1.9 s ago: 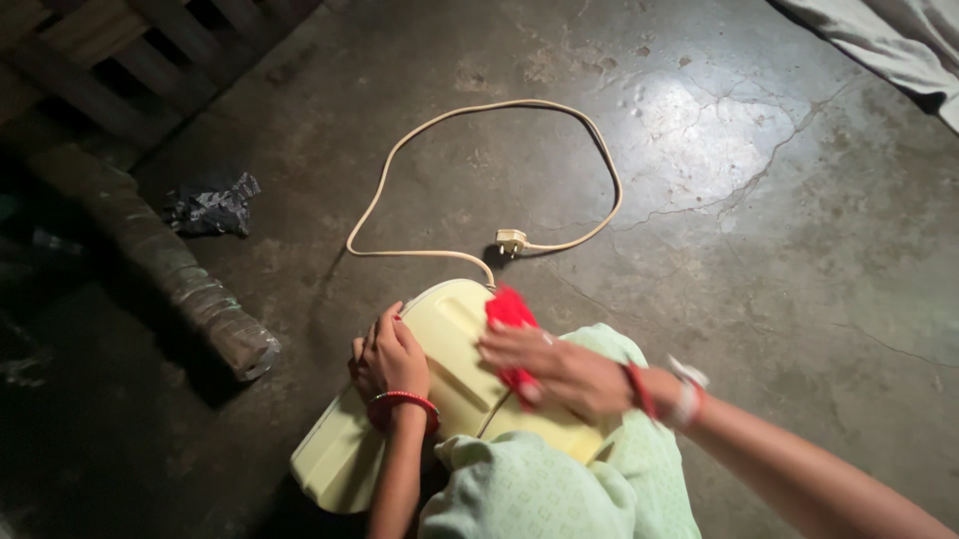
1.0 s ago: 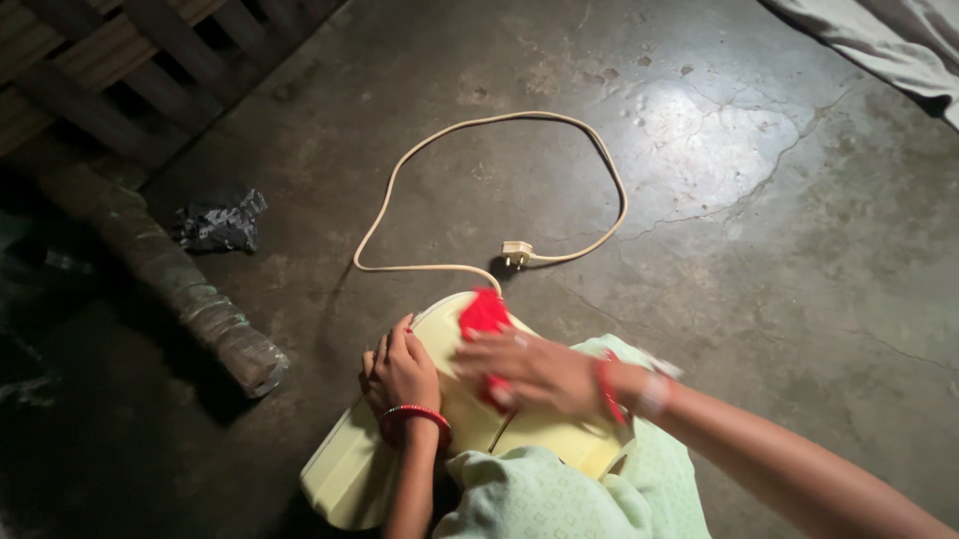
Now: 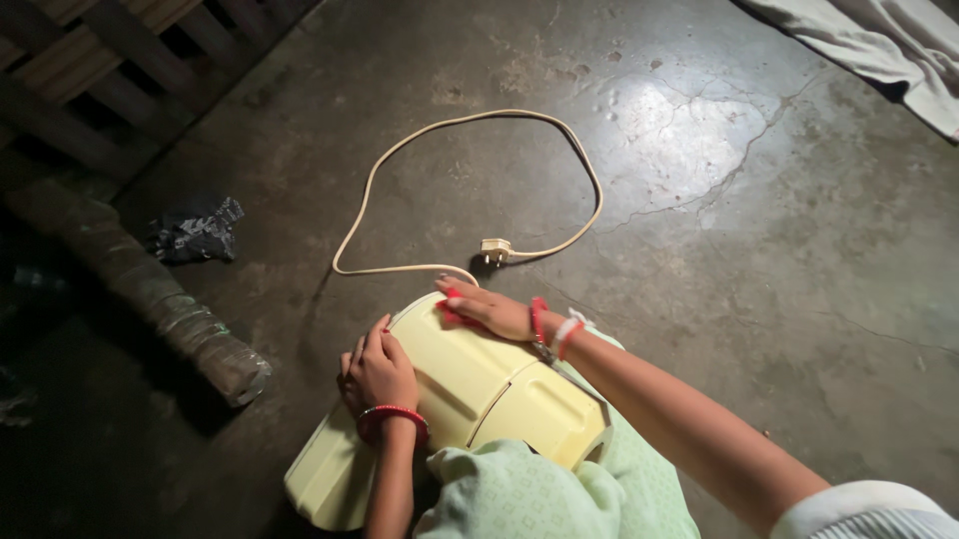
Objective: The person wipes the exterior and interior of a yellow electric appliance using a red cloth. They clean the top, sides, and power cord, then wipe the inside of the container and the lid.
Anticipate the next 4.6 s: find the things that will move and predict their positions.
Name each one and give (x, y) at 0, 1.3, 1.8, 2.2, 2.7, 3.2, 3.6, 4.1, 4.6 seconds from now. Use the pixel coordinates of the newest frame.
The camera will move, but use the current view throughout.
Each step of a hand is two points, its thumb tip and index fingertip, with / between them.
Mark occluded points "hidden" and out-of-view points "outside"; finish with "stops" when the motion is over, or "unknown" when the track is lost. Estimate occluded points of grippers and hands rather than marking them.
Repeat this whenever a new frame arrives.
red cloth: (454, 310) (413, 313) (469, 357) (406, 329) (427, 319) (464, 356) (421, 312) (490, 347) (420, 309)
left hand: (381, 334)/(386, 318) (374, 328)/(376, 316) (375, 326)/(377, 312) (372, 331)/(372, 321) (375, 331)/(376, 317) (375, 330)/(377, 315) (376, 330)/(378, 316) (377, 329)/(380, 315) (394, 358)/(361, 334)
right hand: (449, 307)/(433, 292) (424, 353)/(393, 312) (495, 430)/(446, 365) (405, 364)/(380, 306) (448, 381)/(411, 331) (495, 421)/(455, 368) (416, 330)/(399, 291) (516, 416)/(480, 358) (428, 354)/(397, 314)

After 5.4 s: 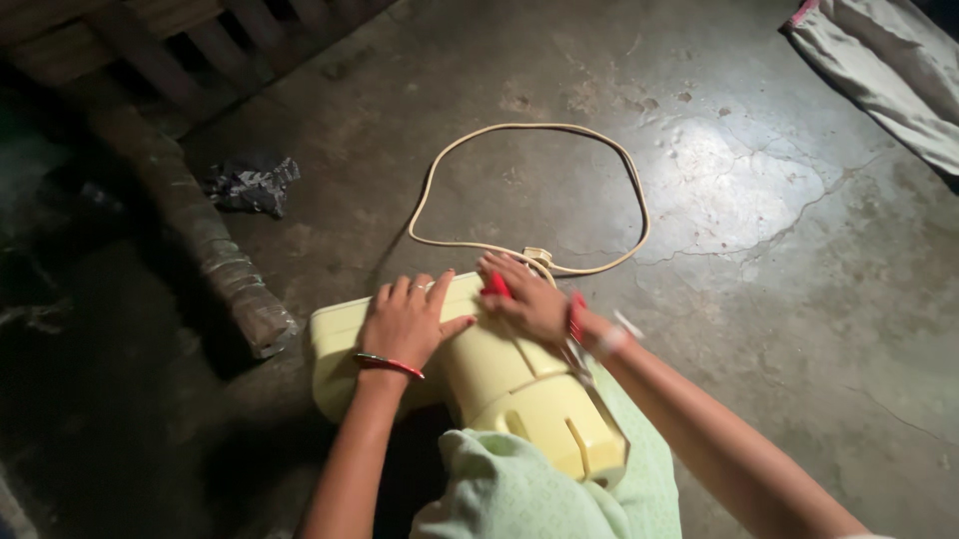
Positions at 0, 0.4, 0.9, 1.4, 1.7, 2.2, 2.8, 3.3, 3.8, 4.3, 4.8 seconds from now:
yellow electric mixer base: (468, 367) (469, 372) (469, 365) (488, 340) (487, 332) (491, 340) (463, 320) (455, 288) (455, 281) stops
red cloth: (496, 286) (488, 297) (519, 296) (513, 277) (561, 317) (517, 288) (578, 317) (534, 246) (523, 223) (523, 254) (473, 241)
left hand: (470, 319)/(444, 270) (462, 318)/(445, 265) (379, 337)/(332, 285) (427, 261)/(376, 208) (441, 266)/(395, 203) (420, 276)/(370, 221) (366, 277)/(333, 263) (366, 249)/(333, 251) (395, 250)/(376, 230) (450, 215)/(450, 200) (429, 214)/(435, 210)
right hand: (487, 311)/(478, 268) (473, 347)/(481, 276) (499, 345)/(504, 284) (500, 295)/(516, 246) (545, 377)/(549, 310) (504, 315)/(514, 248) (562, 346)/(557, 281) (527, 267)/(526, 207) (510, 236)/(518, 193) (528, 253)/(556, 216) (434, 200)/(461, 220)

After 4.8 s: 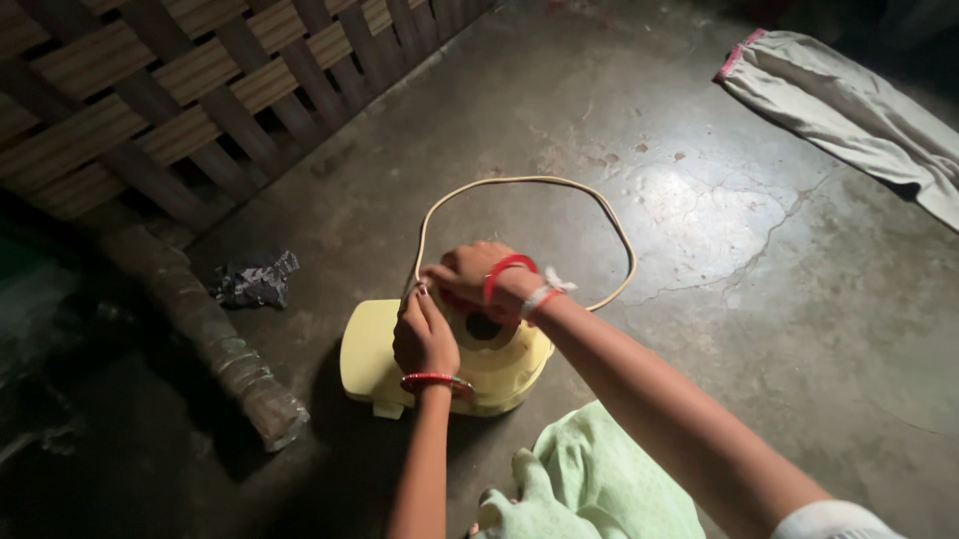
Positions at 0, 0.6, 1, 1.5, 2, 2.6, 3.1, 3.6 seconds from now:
yellow electric mixer base: (453, 347) (460, 358) (485, 399) stops
red cloth: (468, 304) (515, 323) (583, 295) (532, 323) (509, 322) (532, 303) (560, 303) (535, 298)
left hand: (422, 286)/(428, 280) (421, 290)/(422, 277) (504, 326)/(477, 281) (497, 329)/(495, 290) (473, 338)/(459, 307) (515, 305)/(518, 260) (496, 323)/(476, 266) (411, 321)/(418, 291)
right hand: (426, 272)/(454, 285) (519, 337)/(546, 356) (619, 302)/(613, 287) (611, 301)/(622, 237) (586, 291)/(585, 261) (581, 313)/(577, 267) (615, 245)/(608, 234) (614, 237)/(591, 222)

